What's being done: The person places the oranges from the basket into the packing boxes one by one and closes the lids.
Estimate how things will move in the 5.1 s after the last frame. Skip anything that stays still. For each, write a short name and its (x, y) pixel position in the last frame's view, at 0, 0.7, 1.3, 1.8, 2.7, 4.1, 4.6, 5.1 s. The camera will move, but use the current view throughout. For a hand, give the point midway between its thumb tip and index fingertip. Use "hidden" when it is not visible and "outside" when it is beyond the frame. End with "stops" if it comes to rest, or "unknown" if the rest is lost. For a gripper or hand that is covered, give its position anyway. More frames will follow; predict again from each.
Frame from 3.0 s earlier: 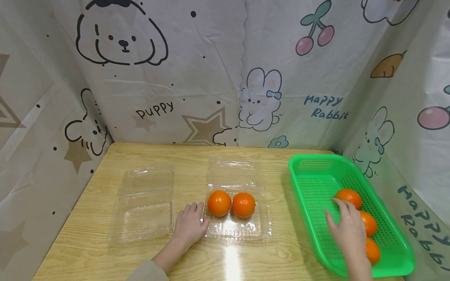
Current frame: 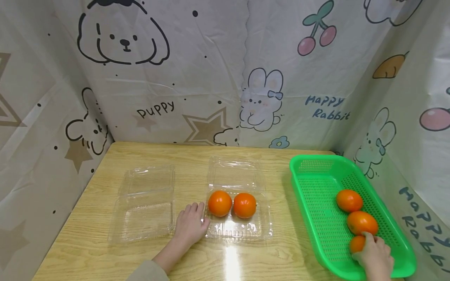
orange: (363, 247) (362, 247) (355, 240) (350, 226) (337, 208) (288, 195) (273, 197) (260, 202)
right hand: (347, 239) (347, 237) (343, 231) (339, 220) (327, 202) (280, 193) (266, 194) (252, 199)

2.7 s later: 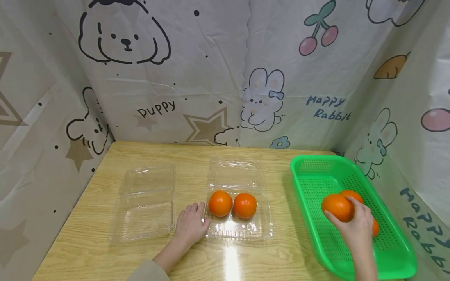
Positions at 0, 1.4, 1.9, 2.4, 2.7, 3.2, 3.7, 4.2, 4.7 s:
orange: (337, 208) (289, 196) (274, 197) (261, 203) (254, 206) (244, 211) (239, 214) (235, 218) (236, 220)
right hand: (327, 203) (281, 193) (267, 195) (253, 199) (246, 203) (237, 208) (231, 211) (228, 214) (228, 216)

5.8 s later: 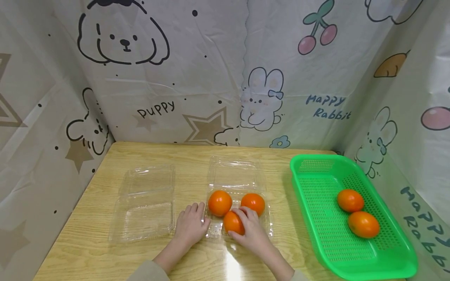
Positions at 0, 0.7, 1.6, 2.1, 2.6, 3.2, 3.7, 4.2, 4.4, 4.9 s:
right hand: (226, 218) (226, 217) (249, 177) (257, 174) (259, 177) (257, 178) (254, 177) (256, 173) (256, 169) (258, 164)

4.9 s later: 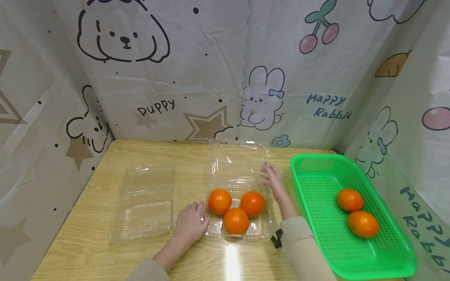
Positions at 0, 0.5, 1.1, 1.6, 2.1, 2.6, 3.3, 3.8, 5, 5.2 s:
clear plastic clamshell box: (238, 197) (238, 198) (238, 199) (238, 201) (238, 203) (238, 206) (237, 209) stops
left hand: (202, 207) (202, 208) (202, 208) (202, 208) (202, 208) (202, 208) (198, 199) (198, 189) (208, 204) (208, 206)
right hand: (258, 163) (260, 160) (264, 156) (265, 160) (266, 168) (265, 177) (266, 188) (265, 193) (259, 211) (259, 213)

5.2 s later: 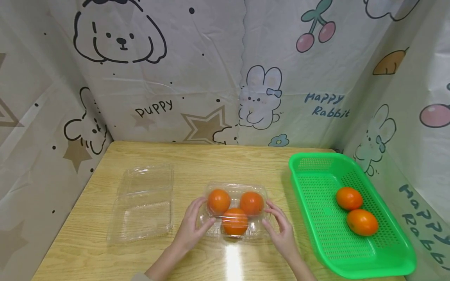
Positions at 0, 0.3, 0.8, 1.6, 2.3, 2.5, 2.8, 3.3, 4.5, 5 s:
left hand: (207, 206) (207, 210) (207, 213) (206, 214) (199, 212) (199, 214) (199, 221) stops
right hand: (258, 213) (256, 217) (256, 219) (257, 221) (264, 216) (264, 218) (263, 223) (262, 229) (262, 231) (264, 224)

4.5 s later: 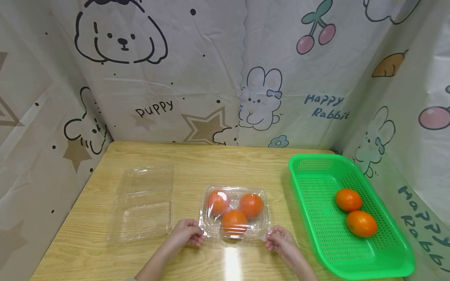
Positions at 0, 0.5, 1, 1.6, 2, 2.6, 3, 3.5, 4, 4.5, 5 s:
orange: (234, 223) (234, 223) (234, 223) (234, 223) (234, 223) (234, 219) (234, 213) (234, 207) (234, 199) (234, 191) (234, 185)
clear plastic clamshell box: (235, 214) (235, 213) (235, 213) (235, 213) (235, 213) (235, 210) (235, 204) (235, 198) (235, 191) (234, 183) (234, 176)
left hand: (200, 228) (199, 225) (200, 211) (212, 214) (213, 216) (213, 212) (214, 207) (214, 200) (214, 192) (215, 184) (215, 178)
right hand: (261, 231) (263, 224) (261, 217) (250, 218) (248, 219) (248, 216) (248, 209) (248, 203) (247, 195) (245, 187) (245, 181)

